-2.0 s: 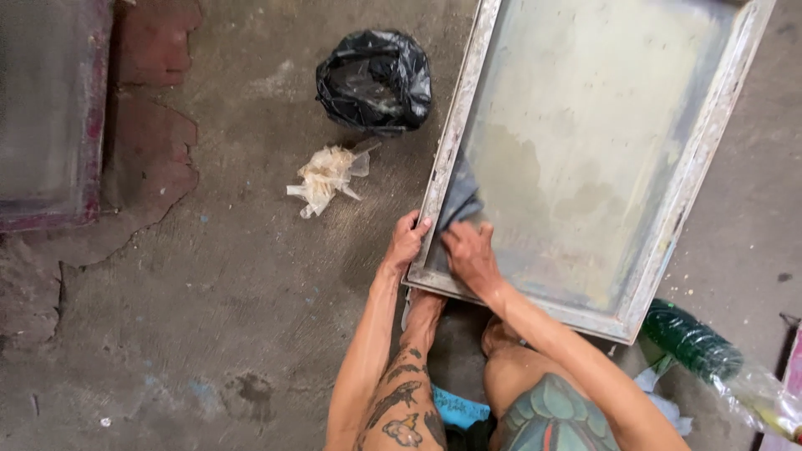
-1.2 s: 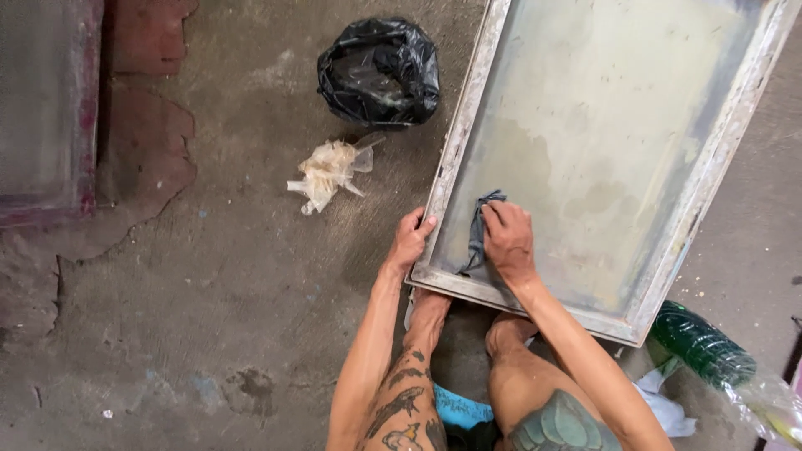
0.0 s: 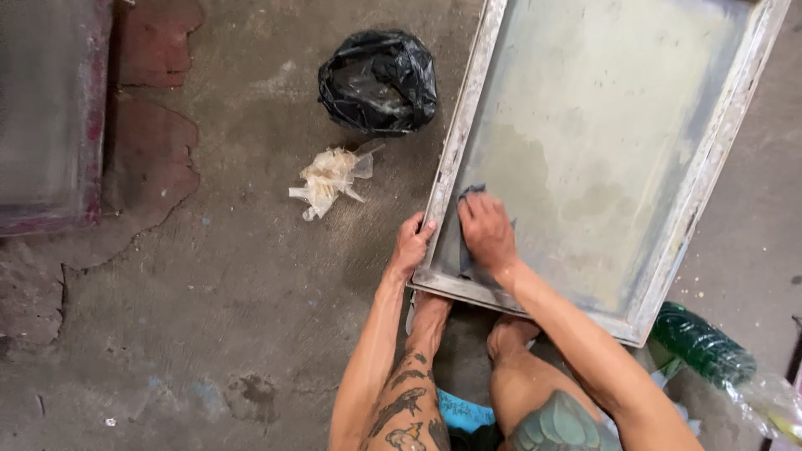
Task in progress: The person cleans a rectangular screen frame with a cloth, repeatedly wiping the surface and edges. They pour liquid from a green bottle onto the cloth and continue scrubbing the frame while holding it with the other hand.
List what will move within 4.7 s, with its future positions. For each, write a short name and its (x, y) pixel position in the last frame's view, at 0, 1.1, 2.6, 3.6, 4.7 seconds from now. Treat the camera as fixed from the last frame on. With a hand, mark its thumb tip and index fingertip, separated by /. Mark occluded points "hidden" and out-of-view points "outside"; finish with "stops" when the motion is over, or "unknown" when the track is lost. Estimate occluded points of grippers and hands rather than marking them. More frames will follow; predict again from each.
silver rectangular screen frame: (595, 143) (593, 140) (578, 156) (577, 156) (563, 158)
small gray-blue cloth: (470, 228) (473, 220) (495, 261) (548, 270) (598, 284)
right hand: (461, 209)/(462, 202) (466, 219)/(466, 213) (494, 271)/(492, 271) (539, 287)/(529, 275) (597, 291)/(595, 289)

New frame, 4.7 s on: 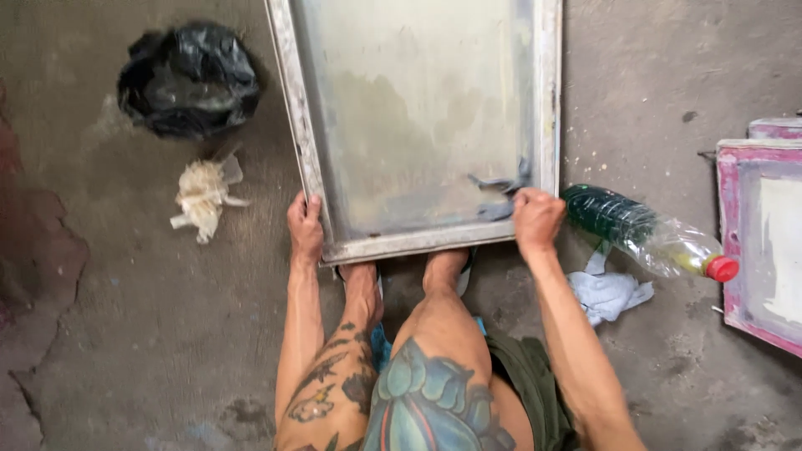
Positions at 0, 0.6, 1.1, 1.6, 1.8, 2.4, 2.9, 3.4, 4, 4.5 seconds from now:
silver rectangular screen frame: (421, 85) (420, 89) (427, 83) (428, 78) (431, 76) (433, 69) (429, 64) (422, 67) (466, 20) (466, 20)
small gray-blue cloth: (506, 194) (500, 192) (504, 192) (494, 189) (494, 199) (508, 189) (444, 200) (526, 92) (472, 200) (516, 161)
left hand: (316, 193)/(323, 190) (312, 205)/(319, 208) (332, 196)/(329, 208) (329, 179)/(316, 170) (329, 174)/(317, 166) (328, 169)/(315, 160) (323, 171)/(314, 163) (323, 172)/(317, 168) (478, 197)/(480, 158) (526, 171)/(510, 163)
right hand: (508, 201)/(506, 200) (511, 201)/(512, 204) (514, 197)/(510, 195) (500, 211)/(491, 210) (472, 231)/(474, 211) (485, 213)/(511, 190) (416, 246)/(432, 215) (491, 117)/(524, 93) (484, 205)/(482, 203) (541, 224)/(535, 215)

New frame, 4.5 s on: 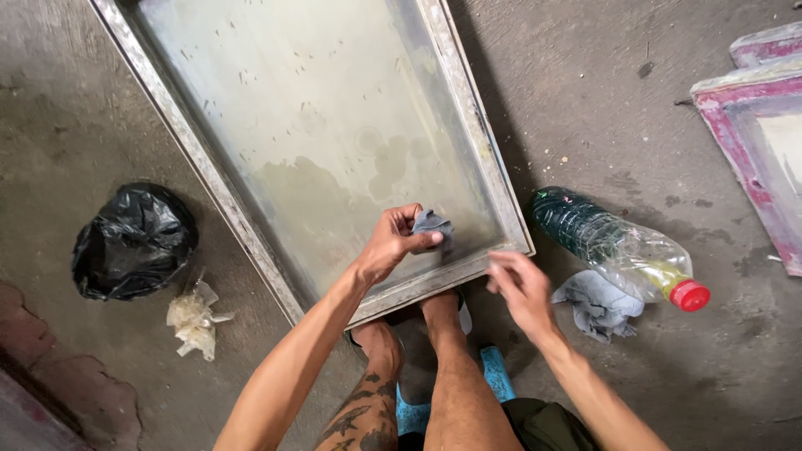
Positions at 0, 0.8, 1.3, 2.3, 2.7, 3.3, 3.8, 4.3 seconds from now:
silver rectangular screen frame: (313, 133) (313, 133) (313, 133) (313, 133) (313, 133) (313, 133) (305, 128) (298, 126)
small gray-blue cloth: (431, 231) (464, 189) (465, 195) (457, 163) (452, 160) (462, 164) (452, 179) (460, 199)
red-capped plastic bottle of green liquid: (615, 247) (557, 258) (545, 265) (596, 244) (642, 218) stops
left hand: (445, 239)/(426, 234) (464, 183)/(459, 183) (473, 192)/(478, 198) (462, 174)/(465, 169) (469, 210)/(475, 180) (461, 182)/(473, 168) (483, 204)/(487, 190) (484, 233)/(490, 218)
right hand: (497, 267)/(490, 257) (526, 272)/(539, 228) (519, 273)/(539, 227) (570, 246)/(595, 213) (628, 217)/(696, 206) (521, 238)/(535, 221) (513, 215)/(519, 200) (512, 216)/(516, 201)

